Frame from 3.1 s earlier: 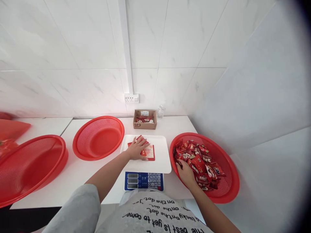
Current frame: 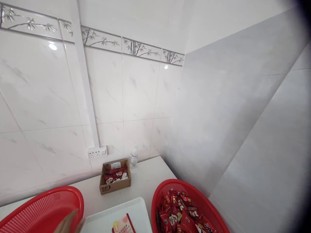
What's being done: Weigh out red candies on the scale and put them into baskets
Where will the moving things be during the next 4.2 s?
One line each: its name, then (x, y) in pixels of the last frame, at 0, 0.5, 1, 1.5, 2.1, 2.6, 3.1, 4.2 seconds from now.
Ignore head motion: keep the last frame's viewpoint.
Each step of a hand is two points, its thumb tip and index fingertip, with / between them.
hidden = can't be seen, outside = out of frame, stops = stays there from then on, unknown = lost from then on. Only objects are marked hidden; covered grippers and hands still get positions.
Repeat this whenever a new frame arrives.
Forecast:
bunch of candies with a red and white packet: (124, 226) (104, 230) outside outside outside outside outside outside

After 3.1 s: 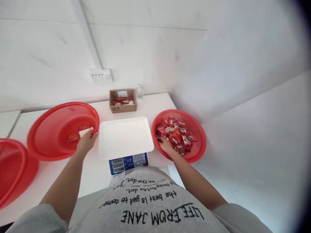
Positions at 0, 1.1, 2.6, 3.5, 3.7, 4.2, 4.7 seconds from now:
bunch of small red candies: hidden hidden (152, 129) (132, 140) (132, 139) (131, 138) (129, 137)
left hand: (97, 134)/(94, 132) (127, 141)/(124, 131) (130, 139)/(130, 129) (124, 146)/(123, 136) (125, 146)/(123, 136) (122, 140)/(126, 133) (123, 137)/(121, 130)
right hand: (158, 142)/(156, 139) (159, 145)/(162, 133) (155, 128)/(153, 125) (137, 131)/(137, 133) (140, 130)/(140, 131) (138, 140)/(136, 134) (136, 146)/(132, 142)

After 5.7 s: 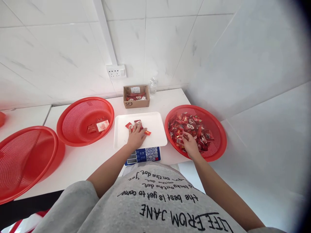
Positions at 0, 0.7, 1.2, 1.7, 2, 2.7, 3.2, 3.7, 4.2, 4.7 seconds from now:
red plastic basket: (25, 162) (25, 162) (25, 162) (25, 162) (25, 162) (25, 162) (12, 129) (46, 123) (78, 122) (85, 123)
left hand: (145, 135)/(146, 129) (143, 131)/(142, 120) (137, 134)/(132, 123) (151, 133)/(151, 125) (148, 130)/(145, 122) (80, 142)/(75, 137) (69, 116)/(62, 112) (81, 128)/(81, 125) (92, 140)/(95, 139) (139, 139)/(135, 123)
right hand: (182, 136)/(181, 132) (177, 137)/(175, 134) (152, 121)/(153, 118) (170, 136)/(170, 131) (171, 141)/(171, 137) (170, 142)/(171, 138) (170, 141)/(172, 138) stops

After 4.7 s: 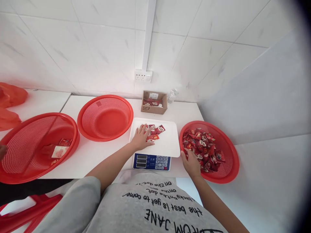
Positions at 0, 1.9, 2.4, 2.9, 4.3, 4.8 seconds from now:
bunch of small red candies: (152, 133) (113, 127) stops
small red-orange candy: hidden hidden hidden hidden (168, 133) (173, 140)
left hand: (154, 144)/(152, 127) (127, 131)/(126, 128) (132, 135)/(130, 131) (145, 138)/(142, 134) (152, 143)/(154, 136) (156, 143)/(160, 135)

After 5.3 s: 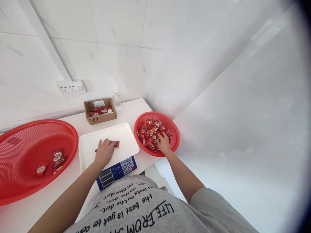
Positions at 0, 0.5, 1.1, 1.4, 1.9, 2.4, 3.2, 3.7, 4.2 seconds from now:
bunch of dark red candies: (110, 145) (109, 146) (111, 149) (114, 150) (115, 151) (116, 151) (114, 152) (113, 146) (111, 150)
large red-orange candy packet: hidden hidden (159, 127) (156, 131) (114, 141) (114, 141) (110, 140) (104, 138) (100, 144)
left hand: (114, 147)/(117, 143) (115, 146)/(119, 142) (121, 148)/(122, 144) (120, 152)/(121, 147) (105, 159)/(107, 152) (110, 158)/(111, 150) (113, 156)/(110, 144) (117, 145)/(111, 138) (110, 157)/(107, 145)
right hand: (157, 141)/(156, 134) (163, 130)/(162, 129) (160, 128)/(161, 123) (158, 127)/(157, 125) (123, 139)/(122, 133) (124, 150)/(119, 145) (125, 145)/(121, 140) (147, 145)/(146, 142) unknown

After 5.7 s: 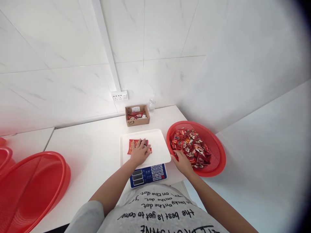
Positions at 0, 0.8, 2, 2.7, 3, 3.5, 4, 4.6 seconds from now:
red plastic basket: (29, 193) (54, 170) (94, 141) stops
large red-orange candy packet: (134, 146) (134, 147) (148, 153) (149, 153) (148, 155) (150, 151) (148, 146) (150, 145)
left hand: (150, 151)/(151, 145) (92, 162)/(88, 161) (147, 163)/(150, 144) (152, 152)/(147, 141) (153, 159)/(151, 144) (153, 152)/(149, 139) (150, 146)/(143, 139) (152, 151)/(151, 142)

